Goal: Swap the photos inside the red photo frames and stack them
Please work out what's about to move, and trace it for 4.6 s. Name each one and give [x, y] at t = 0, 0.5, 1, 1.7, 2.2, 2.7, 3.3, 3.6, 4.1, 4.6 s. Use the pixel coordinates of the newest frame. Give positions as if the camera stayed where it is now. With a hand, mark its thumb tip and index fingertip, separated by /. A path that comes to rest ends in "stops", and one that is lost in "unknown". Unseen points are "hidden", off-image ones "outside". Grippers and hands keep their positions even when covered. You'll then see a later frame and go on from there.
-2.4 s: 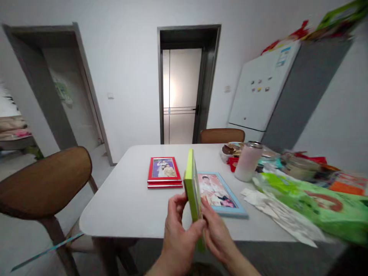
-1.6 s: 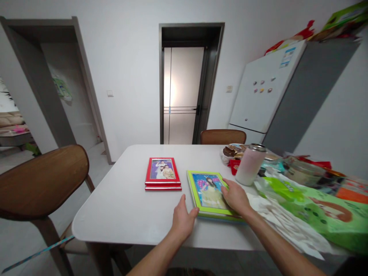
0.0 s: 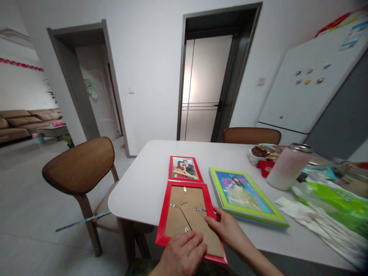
red photo frame: [189, 217] [184, 203] [186, 203] [185, 200] [185, 203] [185, 204] [183, 203] [187, 206] stops
brown frame backing board: [189, 217] [183, 203] [183, 202] [182, 198] [183, 201] [181, 202] [181, 200] [182, 200] [157, 198] [175, 198]
cream printed paper insert: hidden hidden hidden hidden hidden hidden hidden hidden [155, 221] [172, 225]
left hand: [201, 256]/[210, 247] [198, 237]/[207, 229] [174, 218]/[176, 208] [173, 219]/[175, 216] [173, 221]/[174, 217] [173, 222]/[173, 217] [173, 222]/[174, 212] [174, 219]/[170, 198] [148, 197]/[145, 191] [162, 193]/[161, 196]
right hand: [205, 216]/[201, 207] [203, 204]/[202, 204] [198, 197]/[196, 197] [186, 219]/[181, 220] [173, 198]/[172, 199] [181, 184]/[180, 185] [188, 214]/[186, 202] [191, 208]/[187, 198] [196, 201]/[194, 195] [191, 225]/[189, 202]

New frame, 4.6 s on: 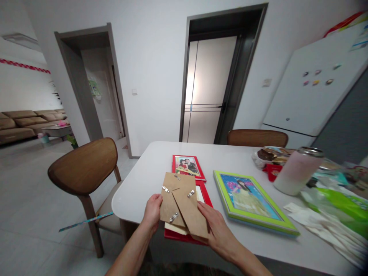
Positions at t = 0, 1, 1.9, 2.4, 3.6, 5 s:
brown frame backing board: [181, 202] [140, 199] stops
purple wedding photo: [200, 195] hidden [162, 207] [166, 208] hidden hidden
cream printed paper insert: [177, 228] [191, 207] hidden hidden [192, 205] [192, 210]
left hand: [166, 196]/[166, 198] [161, 207]/[160, 196] [141, 213]/[139, 204] [157, 238]/[168, 212] [188, 237]/[187, 216] [134, 223]/[134, 204]
right hand: [197, 229]/[194, 206] [209, 207]/[211, 193] [211, 210]/[209, 202] [181, 206]/[178, 199] [202, 198]/[196, 193] [149, 214]/[153, 202]

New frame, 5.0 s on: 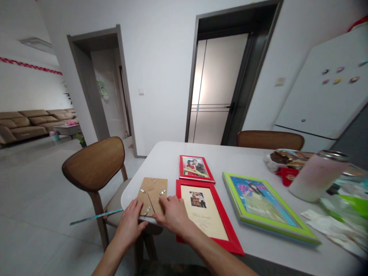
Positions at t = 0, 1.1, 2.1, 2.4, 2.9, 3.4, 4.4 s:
red photo frame: [203, 212] [200, 208] [200, 209] [200, 208] [201, 211] [202, 212] [220, 196]
brown frame backing board: [152, 197] [202, 207] [201, 208] [201, 206] [202, 209] [200, 210] [228, 188]
left hand: [143, 221]/[143, 202] [198, 235]/[196, 229] [201, 250]/[195, 231] [203, 250]/[195, 232] [201, 252]/[196, 225] [200, 252]/[195, 233] [222, 229]/[214, 224]
right hand: [158, 212]/[162, 201] [216, 230]/[211, 215] [211, 221]/[201, 216] [208, 237]/[199, 235] [187, 201]/[185, 205] [188, 195]/[186, 197] [220, 205]/[208, 201]

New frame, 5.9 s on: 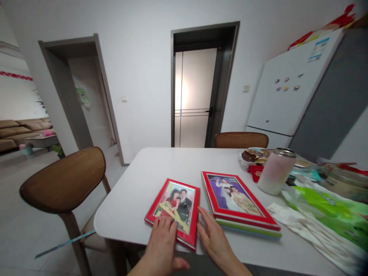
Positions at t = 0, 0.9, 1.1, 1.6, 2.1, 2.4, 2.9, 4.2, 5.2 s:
red photo frame: [176, 209] [168, 213] [170, 214] [170, 215] [171, 217] [170, 219] [170, 218] [176, 223] [176, 212]
brown frame backing board: hidden [165, 213] [167, 214] [166, 213] [167, 218] [166, 220] [167, 217] [148, 208] [108, 221]
photo of couple in red dress and dark suit: [176, 207] hidden hidden hidden hidden hidden hidden [177, 219] [161, 194]
left hand: [187, 267]/[180, 226] [151, 239]/[145, 222] [152, 244]/[149, 224] [162, 252]/[162, 238] [160, 252]/[160, 230] [162, 255]/[159, 235] [162, 258]/[161, 237] [135, 209]/[135, 201] [162, 212]/[166, 198]
right hand: [199, 223]/[196, 207] [177, 229]/[171, 220] [178, 232]/[172, 222] [166, 231]/[162, 233] [185, 210]/[182, 214] [181, 206]/[178, 207] [158, 203]/[160, 207] [172, 207]/[172, 196] [184, 205]/[193, 189]

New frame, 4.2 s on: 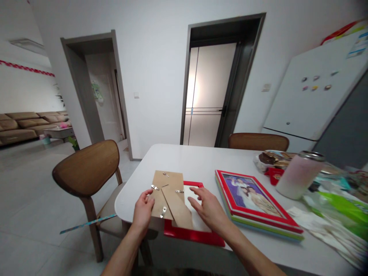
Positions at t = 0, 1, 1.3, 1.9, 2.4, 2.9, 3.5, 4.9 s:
red photo frame: [194, 213] [195, 204] [194, 213] [195, 212] [195, 212] [195, 212] [195, 212] [194, 208]
brown frame backing board: [169, 197] [144, 201] [144, 201] [144, 201] [144, 201] [144, 201] [144, 201] [194, 205]
photo of couple in red dress and dark suit: [195, 210] [182, 185] [163, 203] [167, 206] [173, 193] [195, 208] [193, 209] hidden
left hand: [155, 197]/[153, 191] [184, 201]/[188, 188] [148, 208]/[144, 198] [161, 224]/[165, 206] [169, 199]/[169, 192] [179, 225]/[178, 207] [178, 229]/[180, 208] [186, 227]/[188, 221]
right hand: [191, 198]/[189, 189] [204, 197]/[210, 184] [213, 211]/[212, 199] [184, 206]/[184, 197] [188, 194]/[184, 190] [209, 202]/[202, 194] [202, 201]/[205, 201] [207, 226]/[202, 214]

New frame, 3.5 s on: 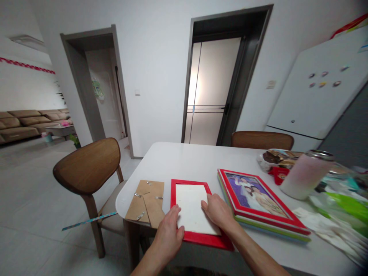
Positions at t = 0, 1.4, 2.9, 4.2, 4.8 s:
brown frame backing board: [147, 202] [197, 206] [195, 207] [190, 209] [194, 212]
left hand: [180, 229]/[181, 208] [188, 227]/[189, 221] [193, 244]/[187, 228] [191, 249]/[187, 232] [198, 264]/[194, 229]
right hand: [204, 200]/[207, 200] [209, 225]/[204, 213] [199, 236]/[193, 234] [181, 196]/[180, 199] [191, 184]/[190, 188]

